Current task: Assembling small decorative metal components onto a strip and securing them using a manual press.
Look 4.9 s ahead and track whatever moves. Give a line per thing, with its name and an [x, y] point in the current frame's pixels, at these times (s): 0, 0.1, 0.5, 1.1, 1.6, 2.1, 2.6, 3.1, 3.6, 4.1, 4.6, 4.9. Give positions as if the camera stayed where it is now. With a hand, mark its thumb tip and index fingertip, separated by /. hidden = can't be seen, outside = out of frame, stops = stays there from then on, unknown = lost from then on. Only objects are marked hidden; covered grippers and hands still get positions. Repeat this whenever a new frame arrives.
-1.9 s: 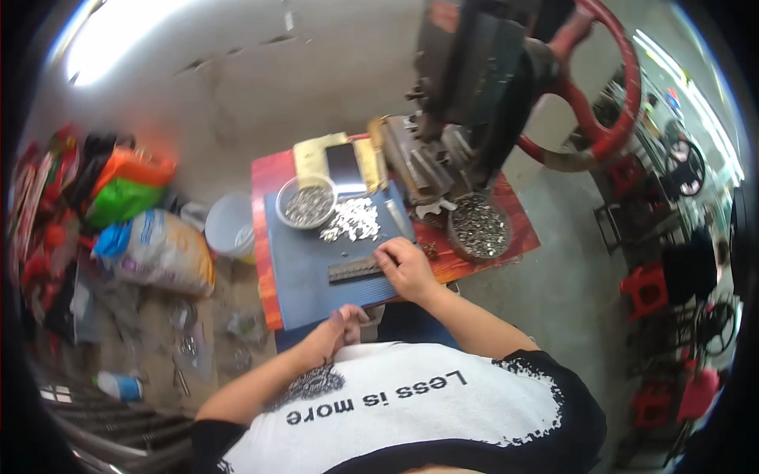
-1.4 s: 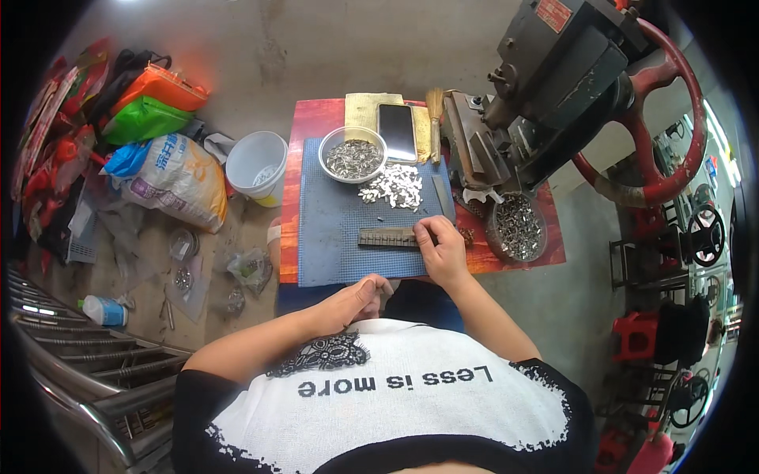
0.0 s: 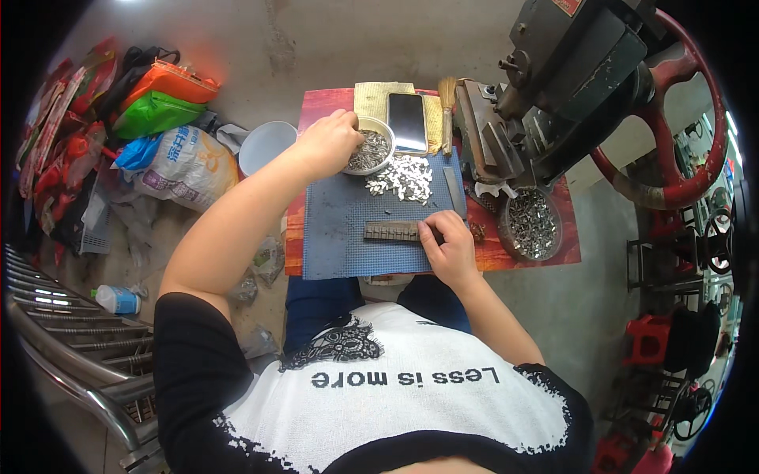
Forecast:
slotted dark metal jig bar: [393, 231] [393, 231] [393, 231] [393, 231] [393, 231] [393, 231] [393, 231] [393, 231] [393, 231] [393, 231] [370, 229] [366, 229]
left hand: [350, 150]/[354, 146] [353, 150]/[355, 149] [358, 154]/[361, 148] [348, 152]/[352, 145] [351, 147]/[356, 140] [350, 144]/[356, 137] [347, 138]/[350, 132] [350, 140]/[345, 135] [349, 141]/[346, 135] [376, 212]/[366, 197] [376, 238]/[361, 226] [378, 237]/[363, 225]
right hand: [422, 226]/[427, 228] [421, 226]/[427, 228] [403, 157]/[409, 158] [349, 143]/[358, 144] [350, 139]/[357, 140] [350, 136]/[360, 137] [349, 128]/[357, 127] [350, 132]/[362, 132] [348, 131]/[360, 132] [381, 210]/[389, 206] [377, 221]/[386, 212] [375, 221]/[383, 211]

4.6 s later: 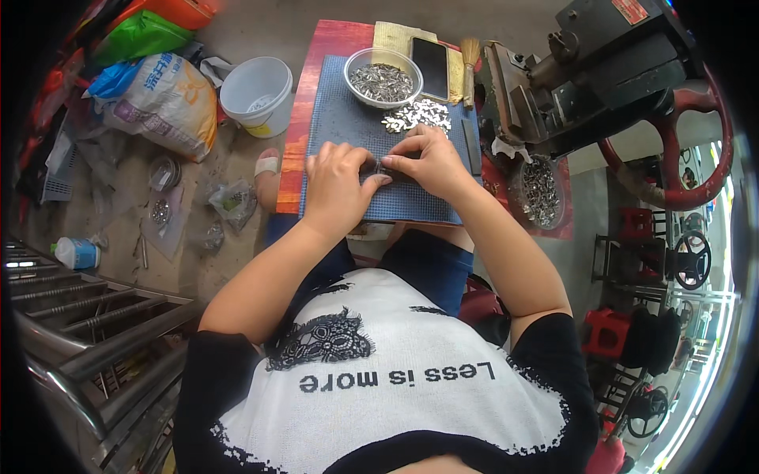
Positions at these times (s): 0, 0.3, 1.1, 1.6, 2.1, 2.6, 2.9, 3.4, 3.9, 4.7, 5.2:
slotted dark metal jig bar: [379, 169] [375, 168] [384, 170] [399, 172] [405, 173] stops
right hand: [385, 163]/[395, 155] [383, 163]/[391, 154] [395, 167]/[402, 160] [417, 174]/[423, 166] [424, 175]/[429, 169] [445, 177]/[446, 174] [417, 74]/[423, 76] [429, 176]/[435, 168] [424, 175]/[432, 169] [412, 89]/[416, 84] [468, 148]/[480, 153]

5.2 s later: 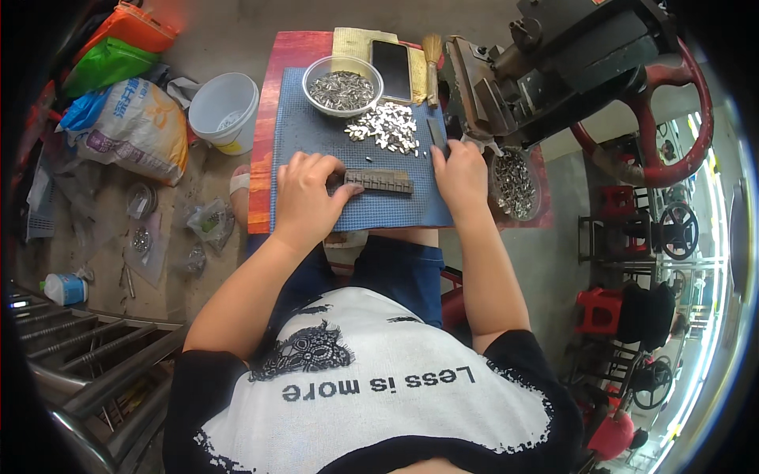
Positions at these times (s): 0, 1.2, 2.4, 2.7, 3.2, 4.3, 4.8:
flat gray metal strip: [438, 137] [373, 184] [417, 154] hidden hidden [366, 181] [388, 169]
left hand: [356, 188]/[340, 177] [355, 186]/[344, 178] [350, 188]/[339, 178] [353, 191]/[341, 182] [355, 189]/[342, 181] [349, 180]/[343, 178] [375, 180]/[366, 152]
right hand: [437, 150]/[450, 154] [393, 199]/[390, 179] [420, 166]/[428, 151] [380, 182]/[385, 173] [382, 180]/[382, 173] [386, 195]/[381, 178] [411, 188]/[414, 171]

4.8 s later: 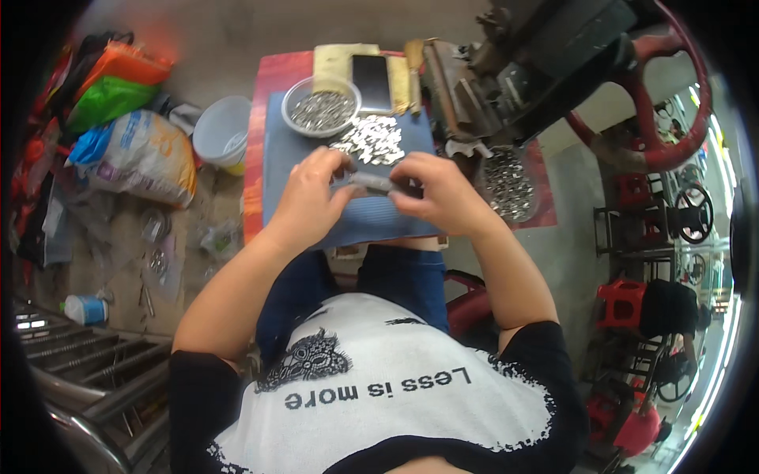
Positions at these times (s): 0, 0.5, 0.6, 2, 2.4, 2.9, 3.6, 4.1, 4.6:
slotted dark metal jig bar: [372, 187] [475, 101] [475, 98] [471, 84] [472, 95] [474, 106] [522, 153] [537, 171] [536, 162]
flat gray metal strip: [372, 180] [473, 93] [473, 91] [467, 80] [468, 90] [471, 101] [519, 100] [434, 154] [425, 160]
left hand: [360, 192]/[348, 166] [484, 144]/[455, 65] [484, 142]/[456, 64] [484, 114]/[449, 38] [486, 129]/[444, 47] [487, 149]/[447, 64] [512, 188]/[530, 98] [439, 183]/[434, 112] [419, 188]/[413, 128]
right hand: [396, 197]/[397, 179] [480, 110]/[491, 106] [480, 109]/[491, 105] [685, 120]/[688, 125] [654, 143]/[658, 143] [629, 149]/[647, 171] [522, 148]/[514, 145] [543, 164]/[528, 162] [529, 161]/[535, 155]

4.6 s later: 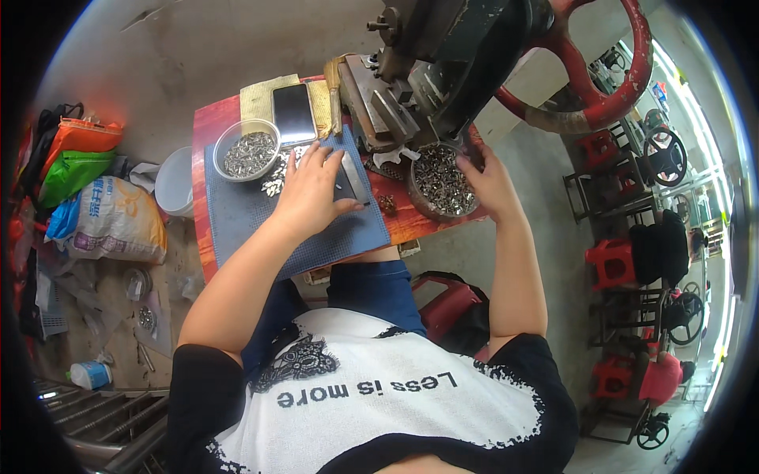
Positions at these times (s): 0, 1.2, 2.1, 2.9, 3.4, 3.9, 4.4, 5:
slotted dark metal jig bar: [471, 150] [296, 227] stops
flat gray metal strip: [355, 179] hidden [336, 171] stops
left hand: [356, 206]/[337, 150] [284, 238]/[277, 224] [283, 193]/[279, 190] [275, 208]/[271, 204] [271, 212]/[270, 206] [276, 228]/[273, 222] [285, 213]/[282, 203] [298, 193]/[295, 191]
right hand: [463, 152]/[470, 144] [305, 184]/[302, 172] [309, 201]/[307, 194] [337, 219]/[334, 210] [339, 188]/[342, 185] [326, 221]/[323, 212] [314, 192]/[316, 185] [320, 220]/[319, 211]

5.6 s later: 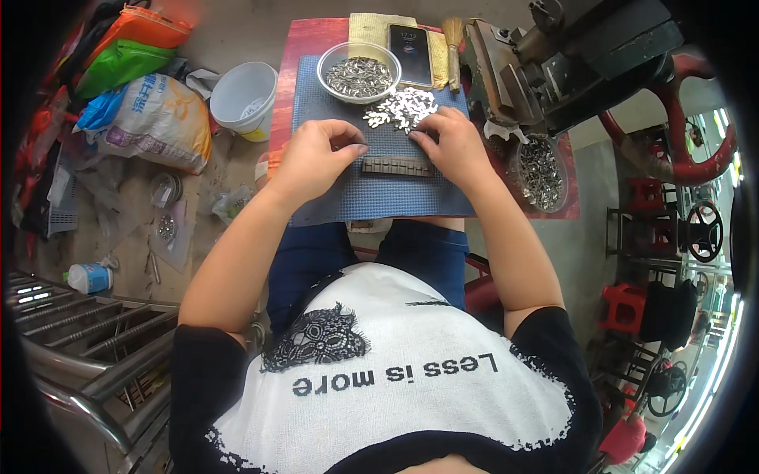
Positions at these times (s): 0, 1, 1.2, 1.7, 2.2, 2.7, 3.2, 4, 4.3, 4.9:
left hand: [363, 150]/[361, 146] [390, 134]/[389, 126] [388, 131]/[385, 129] [318, 103]/[313, 100] [292, 104]/[288, 98] [307, 136]/[305, 122] [356, 147]/[358, 130] [417, 136]/[417, 131] [418, 135]/[418, 125] [359, 139]/[362, 134]
right hand: [417, 135]/[423, 132] [405, 170]/[407, 161] [406, 172]/[405, 166] [439, 150]/[440, 144] [398, 137]/[397, 136] [411, 161]/[414, 151] [378, 249]/[380, 242] [447, 149]/[448, 145] [439, 145]/[441, 141] [441, 147]/[445, 144]

